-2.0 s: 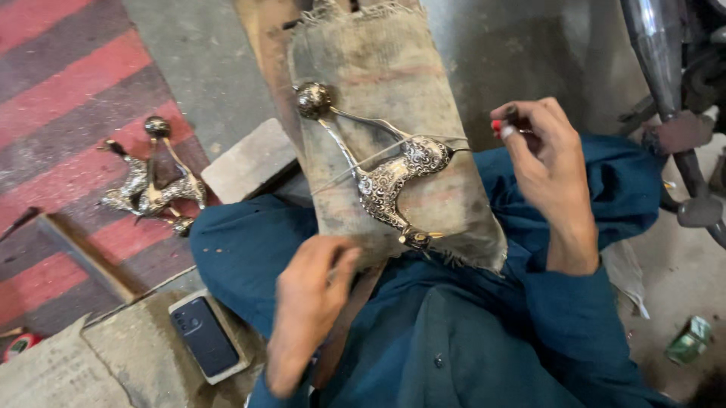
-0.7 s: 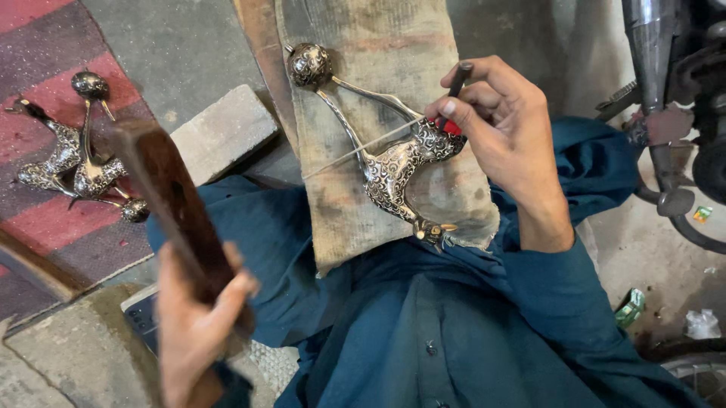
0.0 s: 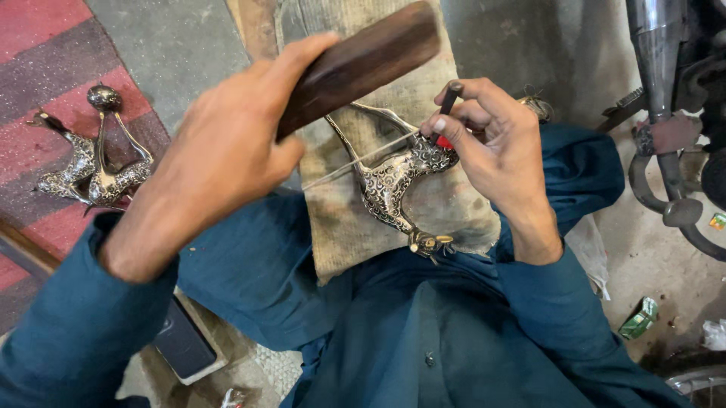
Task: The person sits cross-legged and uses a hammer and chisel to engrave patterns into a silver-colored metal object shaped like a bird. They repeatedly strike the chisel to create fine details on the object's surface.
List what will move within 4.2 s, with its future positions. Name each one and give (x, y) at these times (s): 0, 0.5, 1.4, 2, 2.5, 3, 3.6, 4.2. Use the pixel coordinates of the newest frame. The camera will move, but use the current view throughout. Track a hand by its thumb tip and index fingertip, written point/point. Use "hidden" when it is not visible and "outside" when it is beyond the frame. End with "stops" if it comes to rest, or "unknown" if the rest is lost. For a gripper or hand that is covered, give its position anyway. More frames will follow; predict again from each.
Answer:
dark wooden mallet stick: (312, 93) (343, 67) (350, 31) (281, 52) (226, 208) (301, 174) (333, 139) (315, 140)
small dark metal chisel: (444, 112) (442, 112) (440, 111) (483, 98) (440, 122) (434, 131) (431, 134) (429, 114)
left hand: (296, 136)/(324, 34) (318, 101)/(361, 10) (325, 74)/outside (261, 118)/(256, 28) (262, 221)/(238, 208) (308, 206)/(281, 160) (309, 169)/(320, 92) (310, 192)/(293, 105)
right hand: (438, 120)/(441, 100) (435, 121)/(441, 105) (433, 121)/(434, 98) (477, 100)/(479, 83) (438, 138)/(427, 113) (431, 142)/(426, 118) (432, 144)/(426, 122) (429, 129)/(418, 105)

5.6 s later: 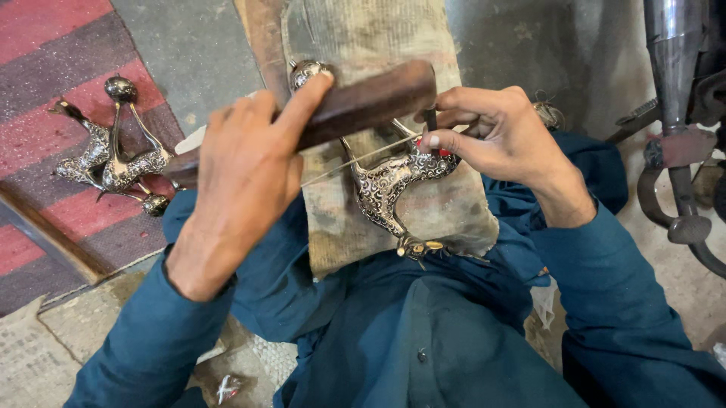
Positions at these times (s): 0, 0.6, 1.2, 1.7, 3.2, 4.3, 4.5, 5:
dark wooden mallet stick: (318, 118) (313, 90) (318, 102) (315, 88) (299, 97) (227, 219) (231, 240) (267, 221)
small dark metal chisel: (431, 125) (431, 124) (429, 122) (429, 124) (426, 129) (490, 114) (468, 134) (426, 132)
left hand: (279, 142)/(317, 66) (303, 147)/(311, 60) (304, 139)/(316, 54) (310, 141)/(317, 59) (305, 152)/(284, 70) (260, 232)/(235, 212) (267, 254)/(232, 229) (300, 241)/(244, 210)
right hand: (428, 141)/(425, 115) (430, 138)/(425, 109) (430, 135)/(420, 108) (430, 138)/(417, 113) (425, 142)/(416, 114) (481, 119)/(489, 93) (461, 137)/(464, 111) (419, 131)/(428, 121)

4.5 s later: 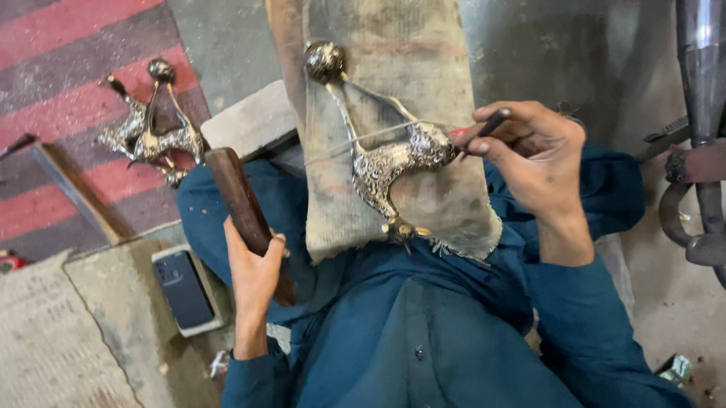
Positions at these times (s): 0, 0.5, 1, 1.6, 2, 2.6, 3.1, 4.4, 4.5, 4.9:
dark wooden mallet stick: (247, 221) (280, 203) (336, 173) (331, 161) (326, 150) (347, 128) (318, 150) (295, 147) (290, 150) (302, 194)
small dark metal chisel: (483, 134) (440, 128) (440, 120) (435, 129) (439, 115) (438, 115) (436, 124) (504, 94) (500, 101) (452, 120)
left hand: (280, 238)/(250, 211) (309, 226)/(260, 190) (313, 210)/(300, 159) (299, 172)/(324, 123) (295, 163)/(317, 112) (293, 162)/(321, 104) (297, 154)/(315, 106) (296, 184)/(262, 130) (300, 194)/(261, 140) (313, 226)/(275, 188)
right hand: (476, 136)/(481, 110) (433, 127)/(443, 117) (435, 122)/(444, 102) (432, 120)/(441, 103) (429, 117)/(442, 103) (431, 117)/(442, 106) (434, 118)/(437, 109) (490, 92)/(495, 79) (488, 99)/(498, 81) (445, 121)/(452, 106)

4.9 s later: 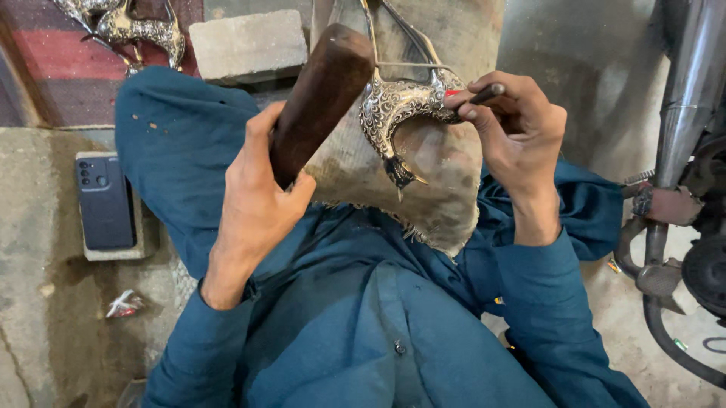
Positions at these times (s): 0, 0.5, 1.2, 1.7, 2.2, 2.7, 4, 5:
dark wooden mallet stick: (306, 125) (345, 103) (326, 87) (357, 85) (337, 94) (356, 93) (366, 92) (338, 71)
left hand: (303, 167)/(282, 104) (292, 109)/(347, 62) (298, 86)/(362, 35) (312, 95)/(359, 32) (313, 94)/(362, 39) (320, 100)/(360, 39) (306, 97)/(373, 38) (313, 67)/(390, 18)
right hand: (467, 100)/(479, 86) (455, 101)/(476, 78) (454, 97)/(465, 81) (455, 97)/(463, 91) (453, 103)/(461, 92) (444, 101)/(452, 91) (449, 101)/(465, 82) (446, 97)/(464, 78)

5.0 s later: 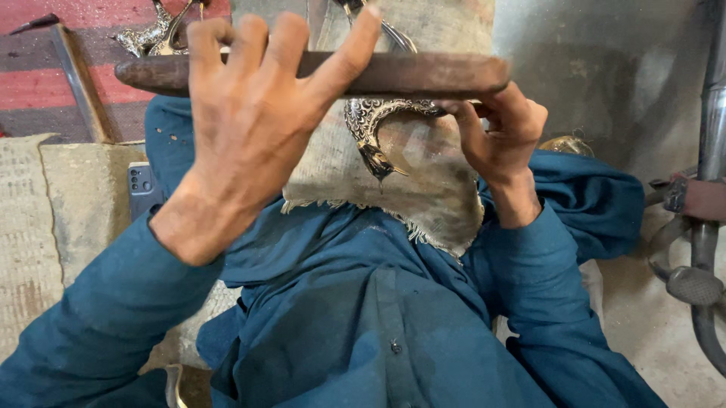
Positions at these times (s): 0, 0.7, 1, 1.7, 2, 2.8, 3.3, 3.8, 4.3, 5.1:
dark wooden mallet stick: (318, 75) (318, 71) (350, 75) (364, 77) (351, 85) (239, 158) (299, 251) (321, 254) (222, 228) (310, 106)
small dark metal chisel: hidden hidden hidden hidden hidden (582, 73) (537, 100) (556, 95) (445, 96) (421, 90)
left hand: (300, 73)/(355, 21) (309, 70)/(358, 27) (308, 79)/(357, 23) (307, 78)/(359, 29) (303, 85)/(360, 31) (244, 202)/(222, 157) (288, 278)/(304, 229) (305, 279)/(318, 231) (220, 248)/(219, 212) (292, 152)/(282, 75)
right hand: (446, 96)/(462, 76) (454, 98)/(464, 87) (448, 98)/(459, 89) (451, 101)/(457, 95) (448, 99)/(452, 95) (588, 70)/(595, 60) (535, 107)/(528, 102) (550, 92)/(554, 80) (440, 114)/(433, 90) (420, 109)/(415, 83)

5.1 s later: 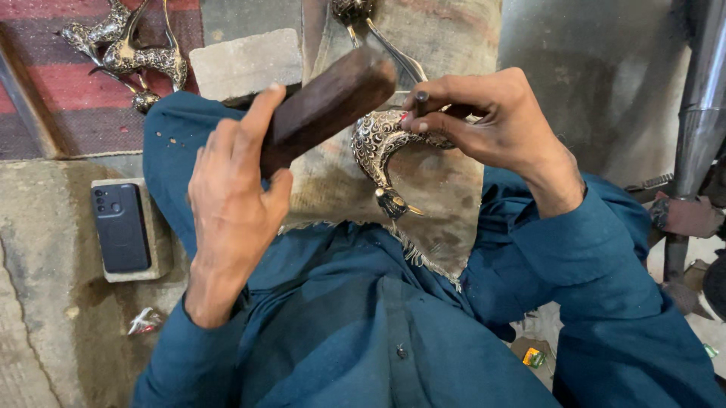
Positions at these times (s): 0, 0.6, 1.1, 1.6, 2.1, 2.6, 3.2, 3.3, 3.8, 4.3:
dark wooden mallet stick: (301, 125) (315, 108) (295, 97) (310, 117) (313, 110) (308, 111) (313, 112) (307, 103) (281, 84) (297, 107)
left hand: (280, 172)/(271, 94) (285, 152)/(283, 59) (286, 141)/(269, 65) (273, 135)/(291, 66) (282, 132)/(307, 66) (278, 131)/(305, 57) (284, 137)/(308, 62) (284, 133)/(288, 54) (278, 133)/(274, 47) (286, 150)/(268, 90)

